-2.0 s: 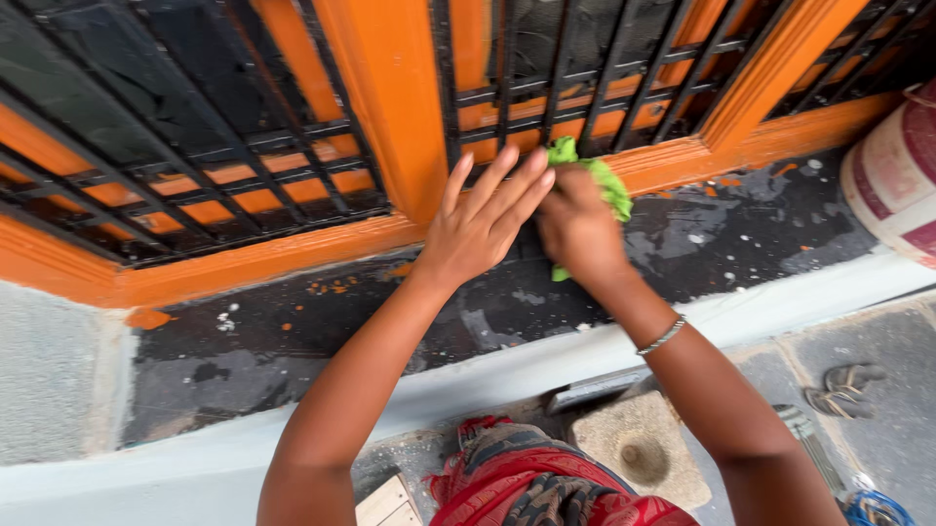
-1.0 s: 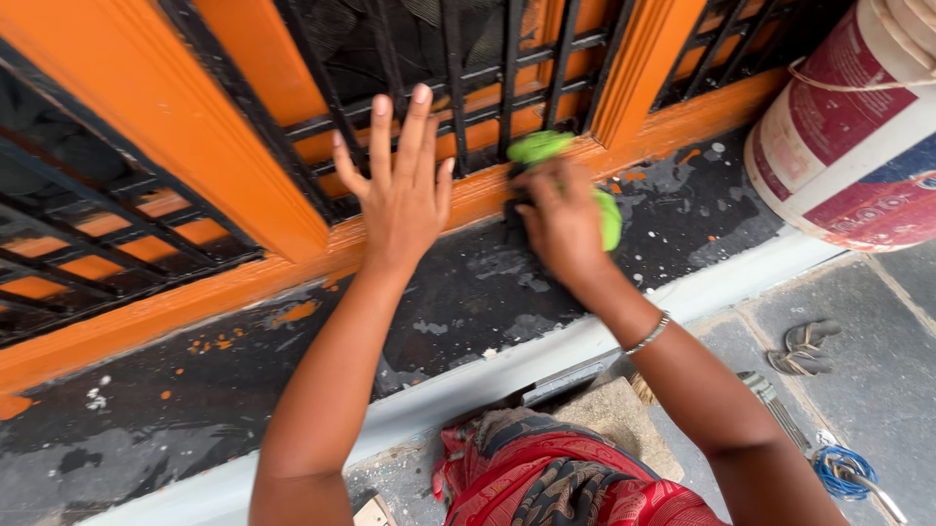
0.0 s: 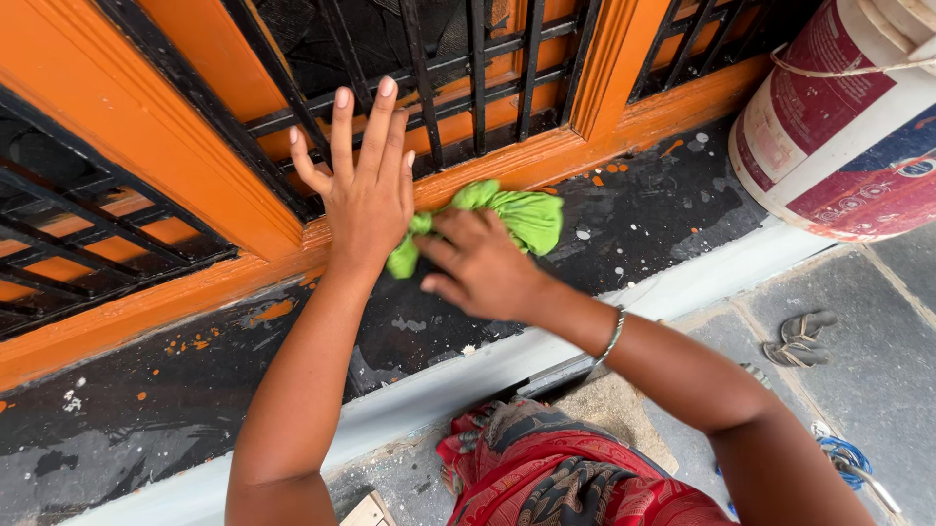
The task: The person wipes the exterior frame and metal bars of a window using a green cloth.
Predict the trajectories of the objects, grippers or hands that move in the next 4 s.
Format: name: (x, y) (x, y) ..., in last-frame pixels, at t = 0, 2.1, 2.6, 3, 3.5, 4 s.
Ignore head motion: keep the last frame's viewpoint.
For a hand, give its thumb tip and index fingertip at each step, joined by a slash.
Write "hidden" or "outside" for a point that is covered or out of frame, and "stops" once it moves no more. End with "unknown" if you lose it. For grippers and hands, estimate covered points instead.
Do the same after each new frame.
green cloth with black trim: (490, 222) (599, 29) (575, 83) outside (502, 134) outside
right hand: (440, 273)/(428, 239) (542, 60)/outside (602, 107)/(607, 21) outside (514, 155)/(494, 92) outside

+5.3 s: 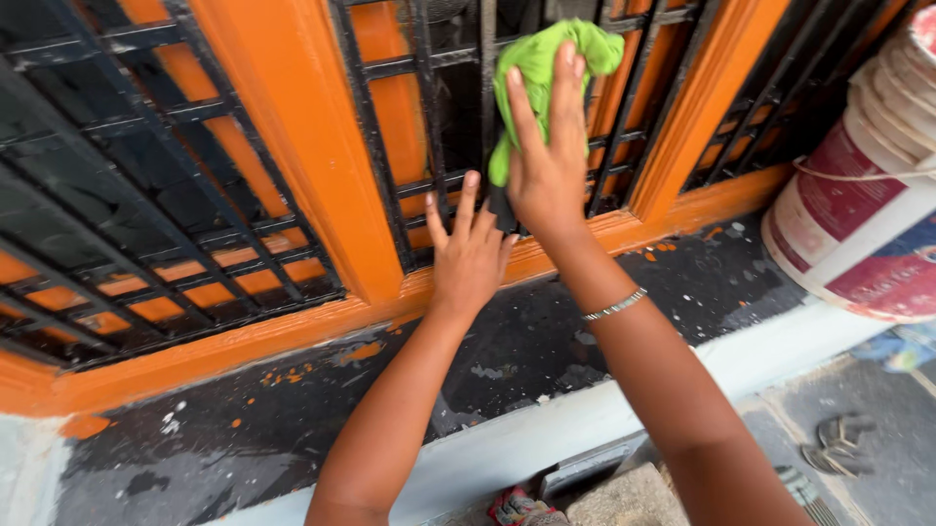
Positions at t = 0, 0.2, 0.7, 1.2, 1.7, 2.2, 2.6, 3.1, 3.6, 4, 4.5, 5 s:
green cloth with black trim: (544, 80) (542, 130) (535, 230) (476, 58) (497, 200) (502, 77) (416, 48) (446, 170) (463, 204) (498, 255) (504, 93) (507, 213)
left hand: (514, 235)/(503, 205) (510, 241)/(498, 218) (497, 233)/(489, 198) (478, 260)/(425, 191) (482, 262)/(422, 189) (473, 266)/(425, 190) (471, 265)/(409, 196) (483, 268)/(437, 207) (478, 274)/(447, 199) (465, 273)/(434, 193) (459, 251)/(435, 189) (464, 241)/(440, 187)
right hand: (524, 126)/(510, 71) (521, 171)/(510, 124) (547, 258)/(515, 229) (458, 65)/(439, 2) (481, 249)/(465, 208) (514, 126)/(493, 78) (412, 78)/(374, 4) (468, 226)/(433, 195) (480, 256)/(457, 219) (522, 260)/(493, 245) (464, 171)/(458, 116) (498, 272)/(481, 242)

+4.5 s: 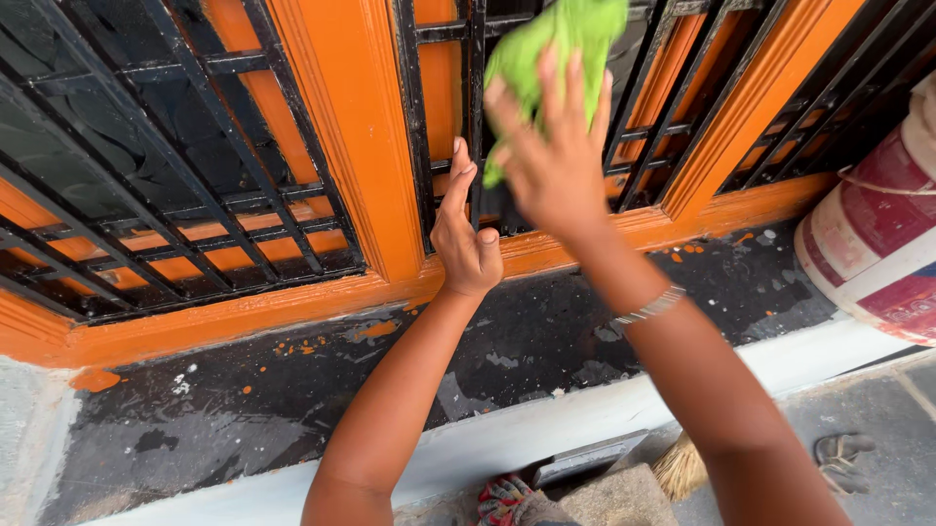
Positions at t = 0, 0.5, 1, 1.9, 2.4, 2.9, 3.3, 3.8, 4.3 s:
green cloth with black trim: (553, 66) (536, 195) (636, 79) (664, 94) (629, 131) (664, 160) (701, 44) (635, 206) hidden
left hand: (489, 227)/(468, 162) (494, 218)/(474, 160) (503, 221)/(482, 163) (533, 207)/(524, 167) (530, 203)/(527, 165) (527, 204)/(524, 167) (529, 205)/(527, 166) stops
right hand: (501, 146)/(502, 86) (520, 254)/(507, 222) (613, 113)/(676, 43) (672, 127)/(679, 66) (597, 162)/(594, 115) (657, 147)/(699, 107) (658, 94)/(698, 34) (639, 244)/(629, 197) unknown

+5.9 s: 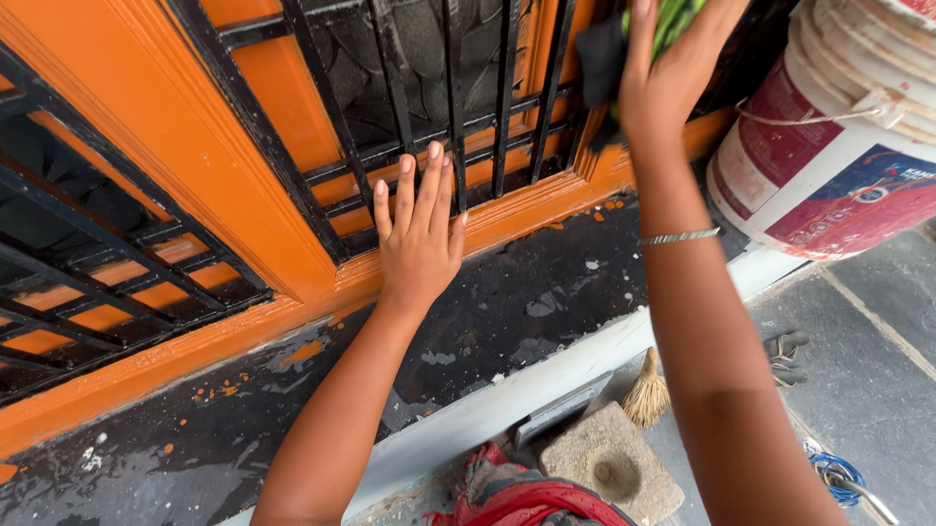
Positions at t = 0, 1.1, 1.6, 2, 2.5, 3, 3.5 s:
green cloth with black trim: (643, 37) hidden (650, 121) (593, 126) (506, 133) (431, 73) (468, 220)
left hand: (460, 212)/(445, 161) (473, 216)/(444, 162) (485, 218)/(442, 161) (476, 217)/(438, 161) (475, 219)/(438, 166) (460, 217)/(438, 191) (493, 283)/(457, 235)

